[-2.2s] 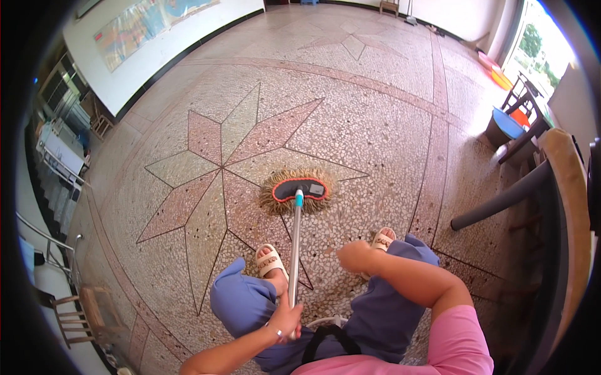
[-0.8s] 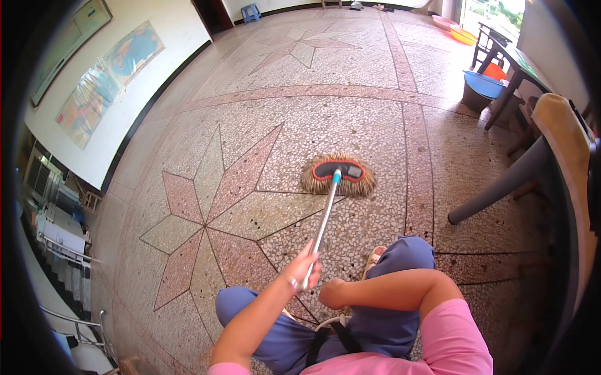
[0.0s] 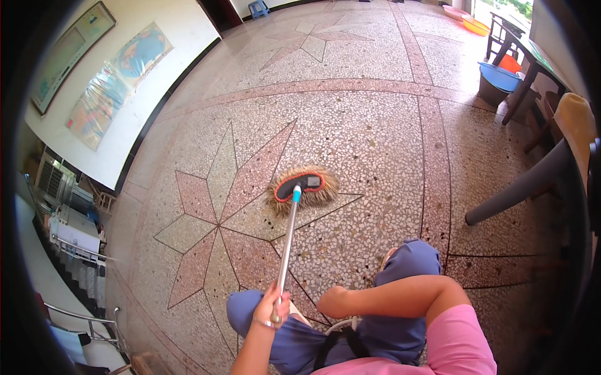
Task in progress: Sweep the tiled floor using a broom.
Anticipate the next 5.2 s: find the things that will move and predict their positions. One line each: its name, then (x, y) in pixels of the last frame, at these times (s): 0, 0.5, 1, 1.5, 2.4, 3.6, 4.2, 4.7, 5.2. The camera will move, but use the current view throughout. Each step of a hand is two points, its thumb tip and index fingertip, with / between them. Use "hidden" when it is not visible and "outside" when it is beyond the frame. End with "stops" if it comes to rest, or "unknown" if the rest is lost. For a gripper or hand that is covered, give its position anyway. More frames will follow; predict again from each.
shaggy mop broom with metal handle: (296, 201) (282, 189) (276, 245) (241, 193) (223, 182) (279, 177) (283, 137) (333, 172) (362, 134)
left hand: (278, 287)/(279, 278) (288, 253)/(296, 263) (297, 336)/(293, 322) (260, 225)/(263, 232) (242, 218)/(244, 223) (278, 274)/(273, 262) (297, 204)/(287, 196) (287, 276)/(283, 253) (325, 220)/(318, 198)
right hand: (333, 311)/(331, 309) (333, 288)/(333, 287) (326, 295)/(326, 293) (325, 306)/(321, 299) (309, 288)/(308, 286) (312, 268)/(313, 267) (308, 269)/(307, 267) (325, 279)/(324, 277) (316, 269)/(316, 267)

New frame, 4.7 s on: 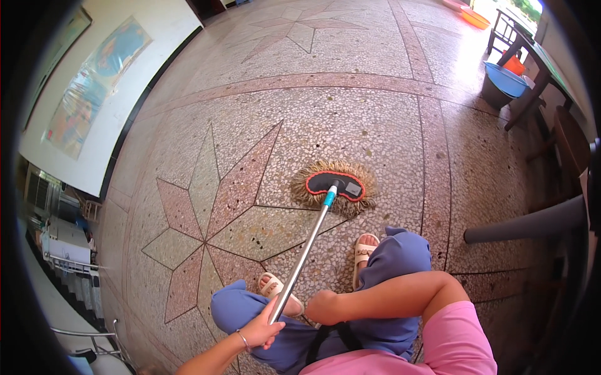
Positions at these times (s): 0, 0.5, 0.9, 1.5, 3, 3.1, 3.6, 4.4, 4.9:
shaggy mop broom with metal handle: (328, 203) (363, 157) (398, 216) (456, 179) (461, 184) (454, 182) (447, 185) (404, 200) (382, 142)
left hand: (284, 323)/(276, 296) (319, 260)/(311, 232) (291, 291)/(297, 266) (384, 213)/(383, 204) (347, 306)/(357, 293) (340, 303)/(350, 290) (337, 254)/(344, 241) (335, 263)/(339, 251) (330, 250)/(334, 242)
right hand: (322, 318)/(320, 315) (312, 310)/(312, 306) (313, 317)/(306, 310) (385, 254)/(373, 241) (443, 252)/(439, 261) (438, 259)/(432, 268) (443, 257)/(435, 270) (436, 295)/(435, 307) (419, 213)/(420, 210)

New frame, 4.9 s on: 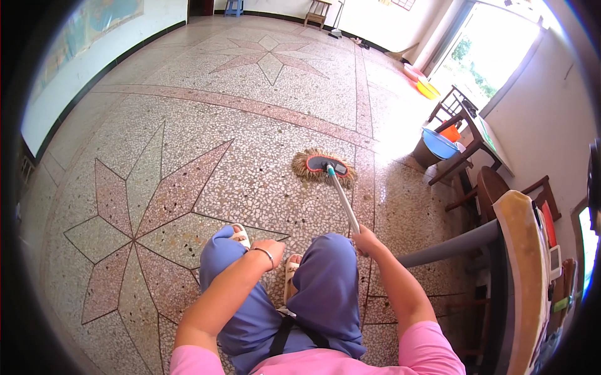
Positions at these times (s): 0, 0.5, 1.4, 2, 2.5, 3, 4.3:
shaggy mop broom with metal handle: (332, 174) (340, 197) (324, 175) (303, 158) (274, 149) (267, 156) (383, 188)
left hand: (278, 256)/(281, 251) (294, 266)/(295, 260) (280, 243)/(279, 238) (277, 230)/(275, 227) (280, 234)/(281, 224) (270, 226)/(268, 221) (282, 210)/(284, 202)
right hand: (356, 235)/(356, 233) (404, 252)/(403, 240) (397, 230)/(393, 214) (357, 222)/(354, 203) (333, 195)/(327, 181) (341, 219)/(333, 199) (438, 231)/(437, 226)

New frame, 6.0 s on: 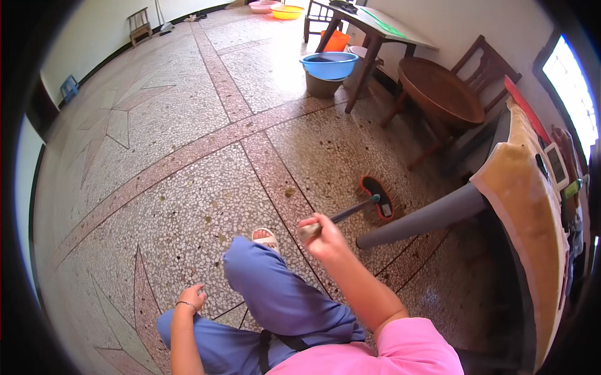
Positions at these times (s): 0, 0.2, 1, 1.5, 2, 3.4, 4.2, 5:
shaggy mop broom with metal handle: (372, 201) (385, 196) (327, 197) (338, 143) (287, 175) (248, 158) (209, 153) (190, 192)
left hand: (205, 294)/(203, 285) (207, 289)/(205, 282) (199, 262)/(199, 249) (210, 266)/(209, 253) (212, 259)/(213, 245) (212, 256)/(210, 245) (211, 253)/(209, 244) (216, 251)/(215, 239)
right hand: (321, 210)/(323, 215) (339, 200)/(336, 206) (277, 264)/(270, 273) (336, 198)/(335, 205) (301, 247)/(301, 252) (309, 239)/(314, 229) (275, 211)/(280, 202) (289, 225)/(291, 219)

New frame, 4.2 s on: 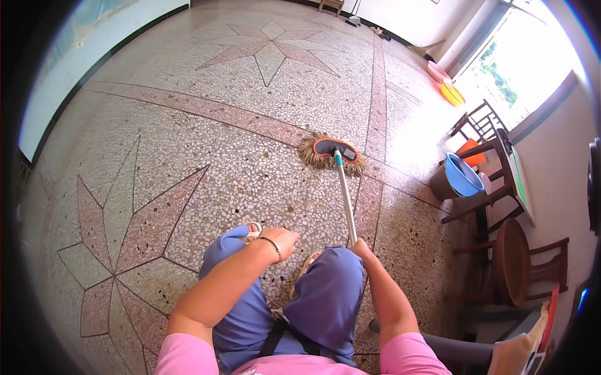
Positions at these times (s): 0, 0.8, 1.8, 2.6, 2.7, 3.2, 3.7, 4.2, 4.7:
shaggy mop broom with metal handle: (339, 163) (298, 177) (398, 237) (397, 212) (404, 197) (402, 178) (419, 193) (419, 230) (444, 226)
left hand: (292, 250)/(294, 239) (301, 253)/(305, 242) (316, 231)/(320, 222) (295, 196)/(296, 189) (304, 199)/(305, 191) (330, 203)/(334, 195) (333, 197)/(336, 189) (342, 197)/(347, 191) (339, 197)/(343, 190)
right hand: (347, 252)/(356, 248) (352, 272)/(355, 268) (373, 323)/(375, 330) (379, 294)/(383, 301) (384, 273)/(386, 280) (393, 247)/(394, 255) (397, 254)/(395, 263) (397, 304)/(395, 314) (415, 270)/(410, 277)

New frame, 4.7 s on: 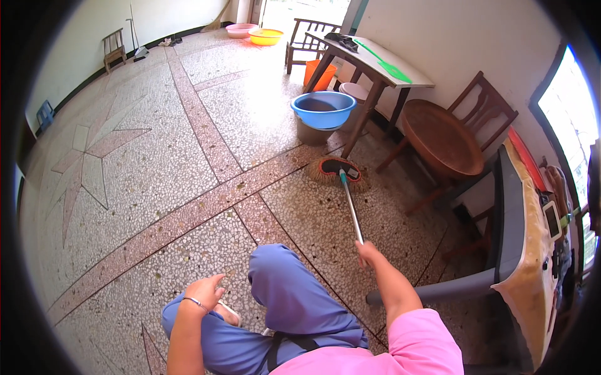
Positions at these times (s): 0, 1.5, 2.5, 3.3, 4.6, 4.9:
shaggy mop broom with metal handle: (344, 181) (400, 177) (408, 163) (392, 160) (391, 196) (381, 207)
left hand: (224, 291)/(222, 277) (216, 269)/(214, 261) (224, 255)/(222, 249) (223, 258)/(223, 252) (221, 261)/(220, 251) (219, 263)/(220, 253)
right hand: (355, 242)/(357, 250) (377, 201)/(372, 205) (377, 211)/(379, 213) (376, 206)/(378, 208) (349, 251)/(352, 254) (352, 224)/(356, 234)

